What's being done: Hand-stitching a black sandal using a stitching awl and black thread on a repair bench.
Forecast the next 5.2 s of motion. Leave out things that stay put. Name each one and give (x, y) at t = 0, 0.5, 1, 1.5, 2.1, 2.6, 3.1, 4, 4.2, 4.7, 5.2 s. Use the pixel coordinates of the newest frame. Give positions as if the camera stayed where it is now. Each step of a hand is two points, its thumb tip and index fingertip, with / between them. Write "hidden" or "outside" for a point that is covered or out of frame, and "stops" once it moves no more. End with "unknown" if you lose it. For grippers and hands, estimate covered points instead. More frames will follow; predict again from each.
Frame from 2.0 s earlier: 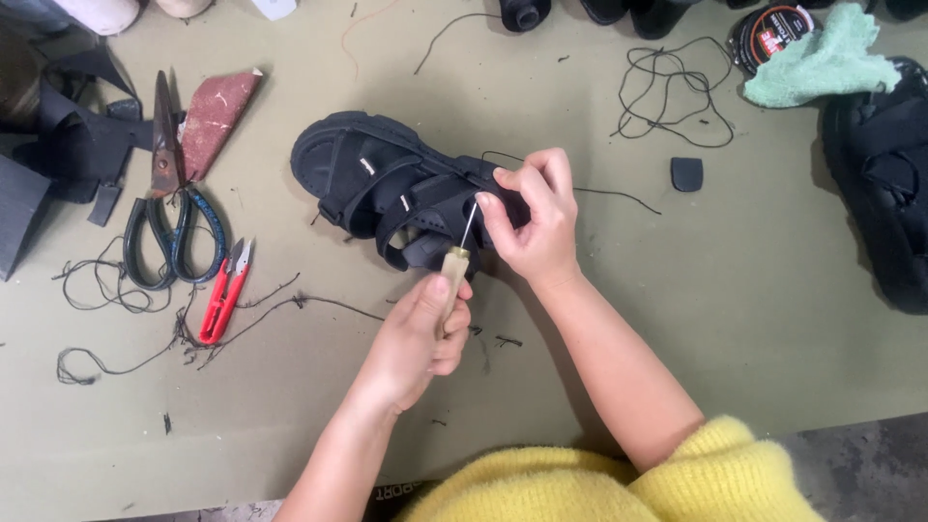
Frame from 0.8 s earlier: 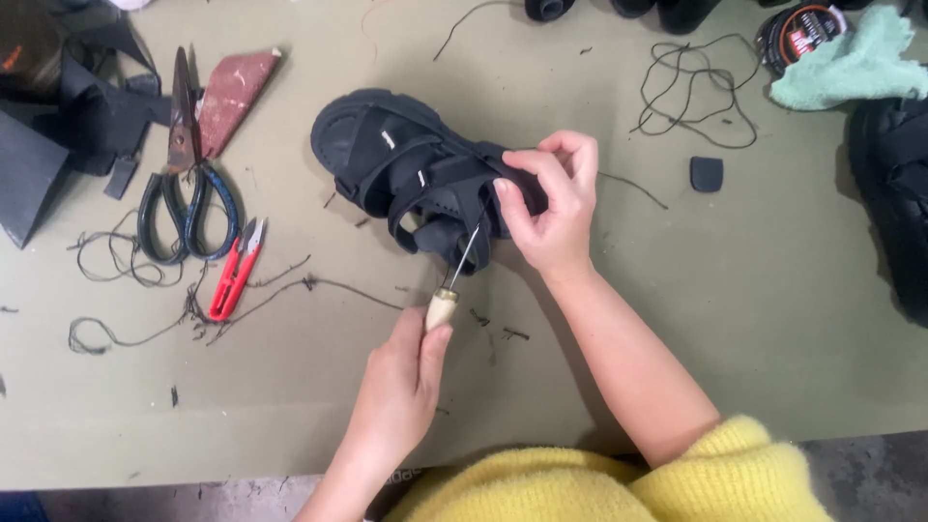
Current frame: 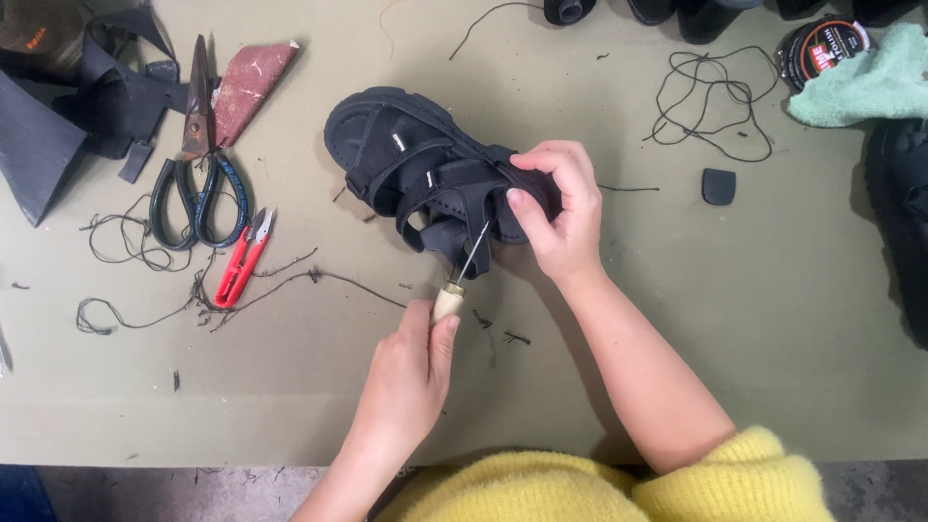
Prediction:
black strapped sandal: (438, 174) (438, 176) (442, 172) (441, 172) (445, 169) (445, 161) (449, 157) (448, 161) (444, 162) stops
wooden-handled stitching awl: (450, 299) (452, 310) (454, 320) (497, 337) (478, 304) (450, 211) (469, 180) (427, 223) (458, 304) (444, 277) (431, 263)
left hand: (449, 321)/(442, 341) (451, 330)/(446, 358) (457, 343)/(443, 350) (493, 356)/(485, 383) (482, 331)/(495, 307) (460, 235)/(433, 205) (478, 197)/(444, 184) (447, 241)/(437, 215) (466, 323)/(461, 322) (453, 292)/(442, 302) (447, 271)/(433, 280)
right hand: (515, 188)/(515, 168) (502, 200)/(509, 171) (505, 198)/(513, 170) (506, 197)/(511, 168) (507, 190)/(515, 166) (503, 186)/(527, 162) (502, 184)/(537, 167) (507, 182)/(500, 171) (506, 178)/(495, 176) (497, 198)/(493, 176) (492, 204)/(491, 182)

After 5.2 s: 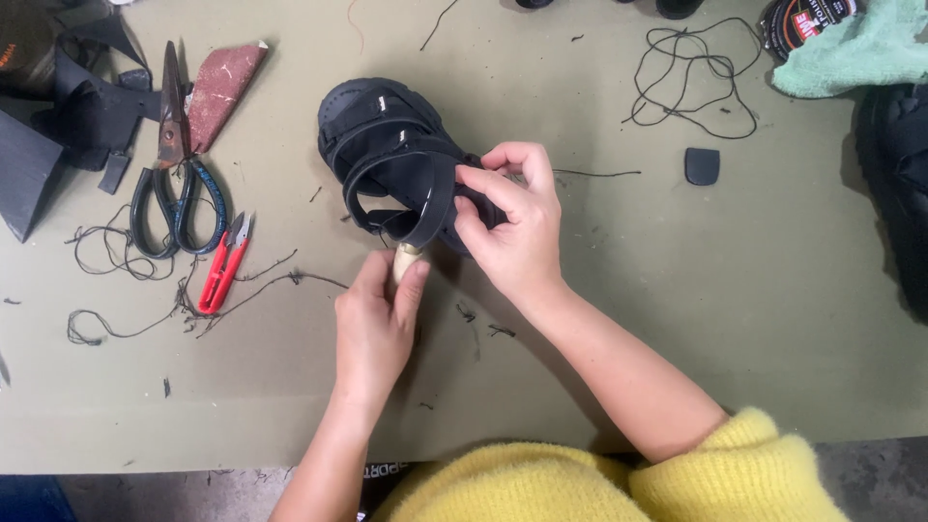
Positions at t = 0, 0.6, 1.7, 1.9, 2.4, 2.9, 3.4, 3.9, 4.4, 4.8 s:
black strapped sandal: (407, 162) (408, 161) (412, 161) (411, 161) (407, 169) (403, 188) (417, 180) (396, 182) stops
wooden-handled stitching awl: (406, 260) (405, 259) (401, 263) (408, 268) (275, 410) (273, 176) (365, 126) (365, 131) stops
black stitching thread: (583, 174) (583, 174) (583, 174) (587, 174) (343, 325) (491, 149) (485, 132) stops
left hand: (421, 267)/(410, 276) (419, 266)/(404, 274) (413, 271)/(399, 268) (422, 280)/(407, 274) (310, 430)/(302, 404) (301, 193)/(295, 140) (381, 135)/(373, 94) (375, 148)/(367, 103) stops
right hand: (461, 196)/(457, 174) (461, 196)/(457, 173) (468, 193)/(461, 169) (467, 195)/(459, 168) (474, 201)/(478, 164) (487, 210)/(543, 119) (513, 158)/(510, 144) (466, 170)/(477, 146) (463, 164)/(470, 166) (474, 155)/(474, 165)

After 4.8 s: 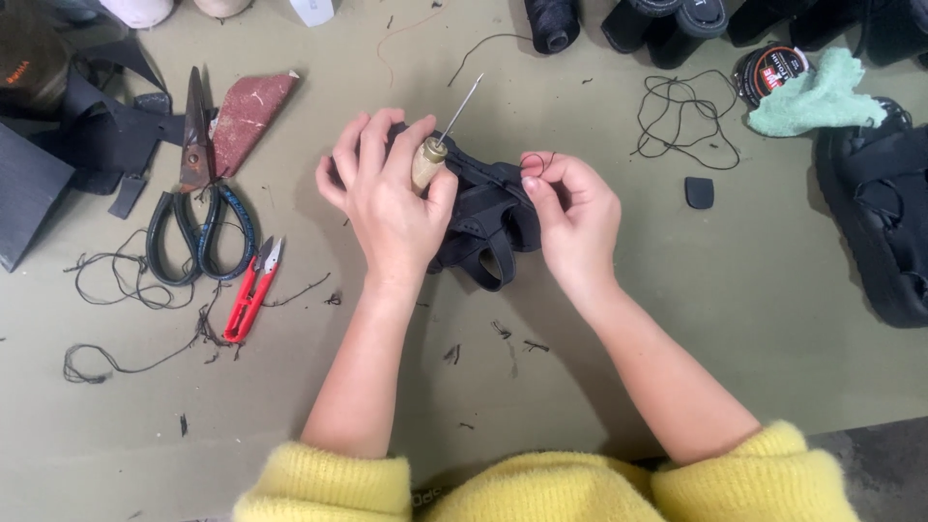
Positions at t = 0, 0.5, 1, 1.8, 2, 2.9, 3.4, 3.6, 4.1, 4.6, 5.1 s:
black stitching thread: (536, 157) (557, 155) (553, 141) (554, 123) (533, 110) (534, 103) (501, 105) (516, 98) (542, 95) (553, 113) (576, 147)
right hand: (530, 175)/(530, 184) (559, 151)/(552, 172) (553, 151)/(548, 147) (559, 158)/(564, 174) (546, 143)/(555, 161) (547, 117)/(558, 139) (509, 108)/(524, 126) (527, 101)/(541, 125) (560, 99)/(564, 117) (576, 100)/(577, 118) (661, 71)/(662, 69)

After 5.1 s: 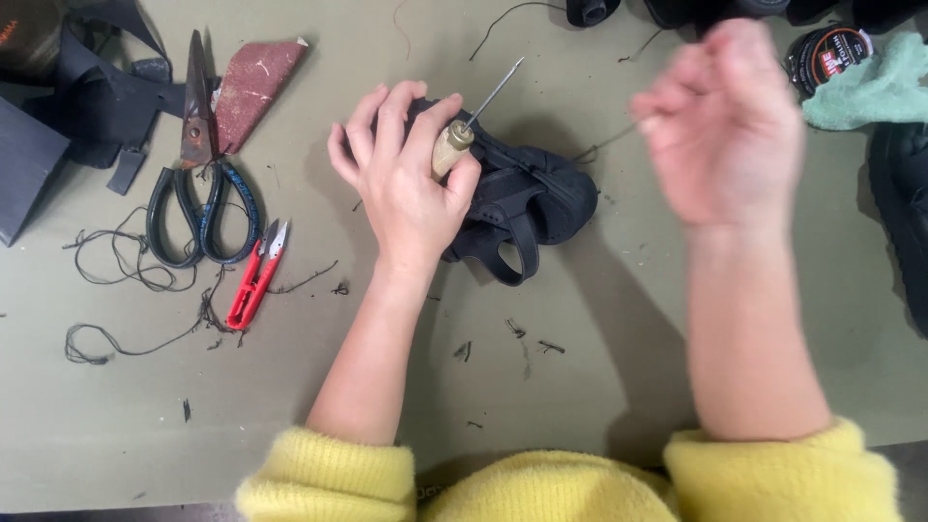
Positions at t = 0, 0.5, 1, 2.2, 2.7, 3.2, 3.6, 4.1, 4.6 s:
black strapped sandal: (490, 186) (485, 183) (480, 183) (457, 176) (458, 175) (455, 183) (457, 176) (457, 172) (449, 208)
wooden-handled stitching awl: (454, 142) (448, 140) (445, 143) (487, 328) (446, 270) (511, 300) (515, 314) (510, 316) (315, 346)
black stitching thread: (609, 141) (613, 191) (616, 226) (737, 254) (723, 255) (719, 255) (712, 255) (709, 256) (443, 318)
left hand: (449, 153)/(457, 112) (446, 154)/(455, 111) (451, 149)/(456, 109) (539, 302)/(541, 304) (492, 270)/(502, 262) (505, 302)/(518, 281) (510, 306)/(514, 298) (507, 308)/(507, 301) (360, 340)/(370, 325)

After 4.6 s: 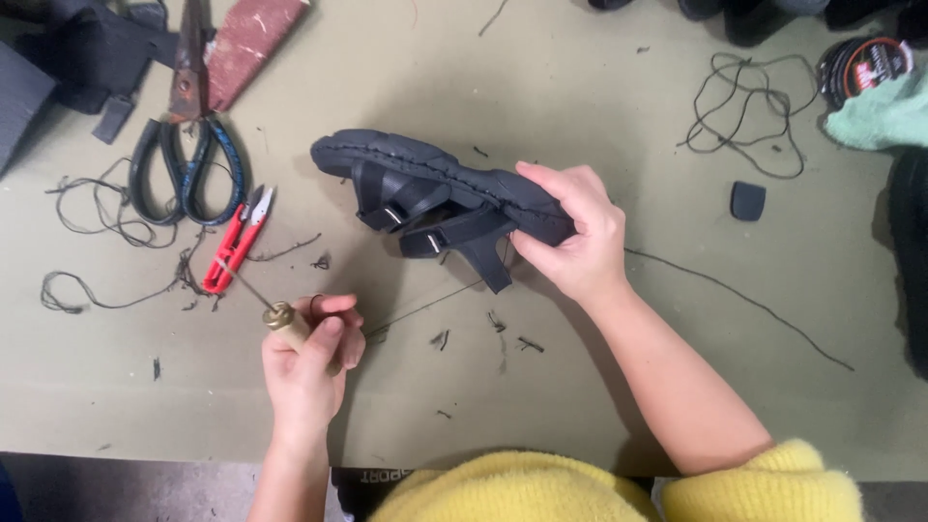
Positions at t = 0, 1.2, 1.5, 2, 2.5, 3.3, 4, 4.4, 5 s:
black strapped sandal: (442, 196) (471, 162) (469, 171) (470, 168) (470, 168) (470, 168) (465, 161) (458, 166) (459, 167)
wooden-handled stitching awl: (287, 323) (243, 297) (240, 303) (239, 303) (242, 299) (527, 443) (481, 163) (466, 182) (479, 185)
black stitching thread: (423, 307) (395, 286) (398, 290) (685, 228) (646, 233) (536, 324) (672, 200) (573, 191) (652, 203)
left hand: (335, 322)/(347, 307) (275, 303)/(290, 279) (273, 304)/(286, 280) (279, 302)/(286, 288) (278, 302)/(285, 289) (544, 476)/(574, 458) (493, 171)/(500, 130) (464, 170)/(491, 142) (473, 166)/(495, 146)
right hand: (522, 227)/(524, 174) (550, 178)/(563, 155) (555, 210)/(566, 197) outside outside (624, 247)/(637, 215) (549, 201)/(559, 179) (579, 174)/(584, 186) (628, 256)/(625, 264)

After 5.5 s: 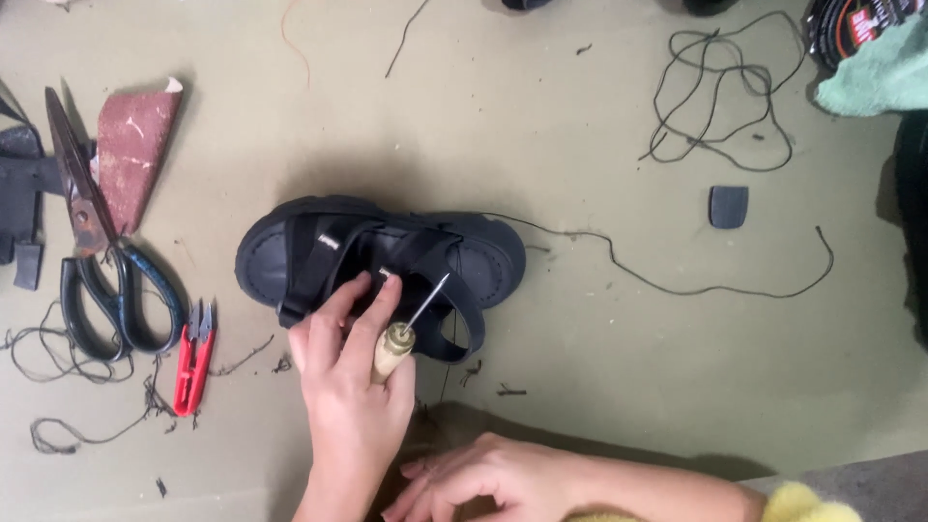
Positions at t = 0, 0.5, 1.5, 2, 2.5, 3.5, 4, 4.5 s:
black strapped sandal: (380, 265) (385, 263) (404, 312) (401, 314) (392, 321) (391, 322) (391, 319) (381, 332)
wooden-handled stitching awl: (394, 345) (373, 357) (289, 419) (417, 413) (419, 417) (426, 414) (437, 408) (439, 414)
left hand: (379, 336)/(395, 287) (370, 349)/(387, 296) (342, 418)/(327, 378) (421, 433)/(396, 390) (424, 436)/(400, 393) (433, 428)/(404, 400) (443, 428)/(405, 401) (447, 439)/(405, 400)
right hand: outside outside (453, 497)/(406, 447) (426, 473)/(401, 415) (426, 472)/(393, 409) (427, 474)/(390, 405) (436, 451)/(388, 396) (461, 395)/(394, 398)

